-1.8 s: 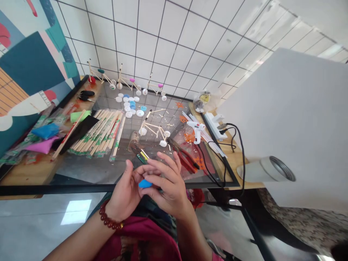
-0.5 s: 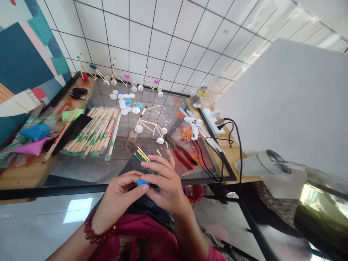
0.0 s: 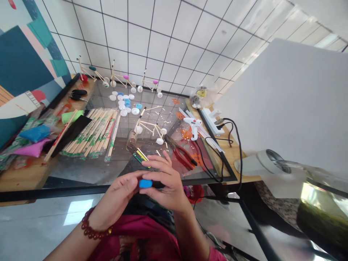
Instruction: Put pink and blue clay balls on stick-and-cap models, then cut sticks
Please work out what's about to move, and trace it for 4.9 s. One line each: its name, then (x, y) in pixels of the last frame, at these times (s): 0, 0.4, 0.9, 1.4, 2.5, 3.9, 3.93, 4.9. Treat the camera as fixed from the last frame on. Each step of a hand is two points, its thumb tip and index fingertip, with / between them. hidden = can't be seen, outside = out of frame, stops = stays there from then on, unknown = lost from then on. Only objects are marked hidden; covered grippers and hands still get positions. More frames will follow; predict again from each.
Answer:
left hand: (141, 180)/(148, 176) (142, 179)/(147, 179) (139, 178)/(146, 177) (137, 174)/(147, 174) (146, 181)/(148, 179) (143, 180)/(144, 182) (142, 179)/(144, 182) (149, 190)/(147, 185)
right hand: (140, 188)/(141, 179) (139, 187)/(139, 180) (140, 187)/(143, 176) (141, 190)/(143, 179) (146, 182)/(142, 178) (142, 191)/(141, 180) (142, 191)/(141, 180) (148, 189)/(141, 185)

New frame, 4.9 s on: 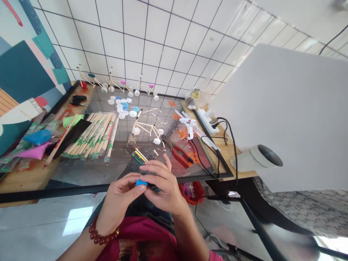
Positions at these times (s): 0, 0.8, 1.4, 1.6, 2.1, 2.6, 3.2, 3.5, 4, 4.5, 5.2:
blue clay ball: (141, 183) (142, 181) (147, 176) (146, 177) (145, 179) (145, 179) (145, 176) (145, 176) (143, 177) (147, 161) (154, 131)
left hand: (146, 185)/(144, 181) (140, 176)/(141, 179) (139, 174)/(143, 172) (145, 184)/(142, 172) (140, 181)/(143, 178) (140, 185)/(140, 174) (143, 182)/(141, 170) (146, 186)/(144, 169) (145, 178)/(144, 173) (154, 162)/(153, 161) (151, 127)/(151, 133)
right hand: (145, 184)/(139, 181) (142, 191)/(140, 176) (148, 181)/(143, 173) (149, 180)/(142, 172) (146, 183)/(142, 174) (148, 183)/(143, 174) (146, 179)/(143, 173) (146, 179)/(143, 173) (144, 182)/(141, 172) (148, 166)/(145, 158) (152, 133)/(151, 127)

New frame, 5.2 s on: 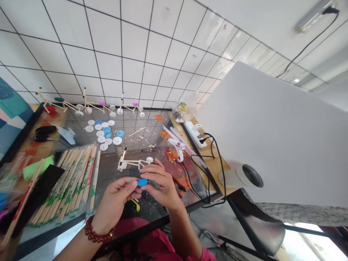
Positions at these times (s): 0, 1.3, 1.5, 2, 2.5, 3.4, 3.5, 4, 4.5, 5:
blue clay ball: (142, 182) (143, 182) (144, 179) (141, 160) stops
left hand: (138, 182)/(139, 181) (143, 181)/(143, 180) (142, 177)/(142, 175) (137, 164)/(139, 165) (143, 160)/(139, 168) (145, 159)/(138, 168) (145, 159)/(138, 168) (134, 159)/(138, 165) (134, 162)/(137, 168) (135, 163)/(138, 165)
right hand: (140, 186)/(139, 179) (141, 185)/(138, 180) (143, 180)/(142, 176) (139, 163)/(139, 159) (141, 165)/(138, 160) (140, 165)/(138, 160) (140, 165)/(138, 160) (139, 166)/(139, 158) (136, 164)/(136, 160) (140, 170)/(142, 154)

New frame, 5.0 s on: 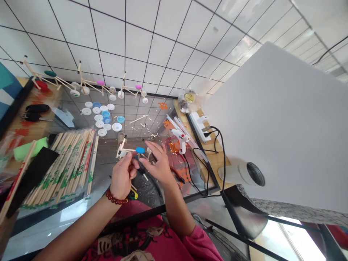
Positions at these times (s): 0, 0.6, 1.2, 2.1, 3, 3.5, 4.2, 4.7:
left hand: (134, 152)/(138, 154) (140, 147)/(141, 153) (132, 151)/(136, 155) (135, 153)/(137, 160) (136, 148)/(138, 155) (135, 149)/(137, 159) (104, 167)/(101, 152) (124, 151)/(125, 142)
right hand: (140, 160)/(143, 143) (142, 165)/(140, 145) (136, 157)/(136, 146) (135, 153)/(135, 148) (138, 154)/(136, 146) (134, 154)/(135, 147) (140, 161)/(145, 143) (141, 161)/(148, 145)

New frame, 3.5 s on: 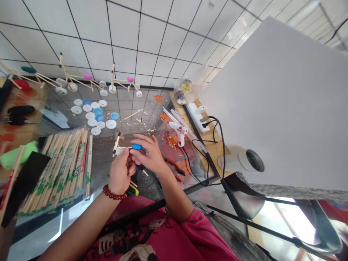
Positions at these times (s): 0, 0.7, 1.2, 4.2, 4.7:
blue clay ball: (136, 146) (136, 146) (136, 146) (158, 78) (159, 80)
stick-and-cap tricycle model: (126, 148) (130, 149) (130, 149) (154, 83) (155, 84)
left hand: (131, 146)/(134, 157) (99, 168)/(94, 153) (120, 149)/(120, 140) (149, 78)/(148, 80) (150, 79)/(147, 78)
right hand: (131, 151)/(131, 144) (138, 158)/(142, 139) (139, 158)/(145, 141) unknown

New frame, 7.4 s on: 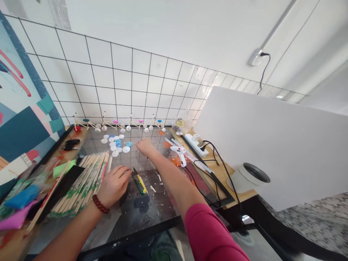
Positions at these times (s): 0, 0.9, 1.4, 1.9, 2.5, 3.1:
yellow and green cutters: (139, 182) (139, 182) (139, 182) (139, 182) (139, 182) (129, 183)
short bare wooden stick: hidden (140, 138) (135, 146) (125, 173) (108, 175) (111, 174)
left hand: (127, 175)/(132, 172) (128, 176)/(133, 173) (127, 176)/(133, 174) (122, 164)/(124, 166) (108, 161)/(112, 161) (114, 165)/(117, 161)
right hand: (137, 152)/(138, 147) (137, 151)/(139, 146) (137, 151)/(140, 147) (133, 183)/(133, 182) (153, 186)/(153, 186) (134, 181)/(135, 181)

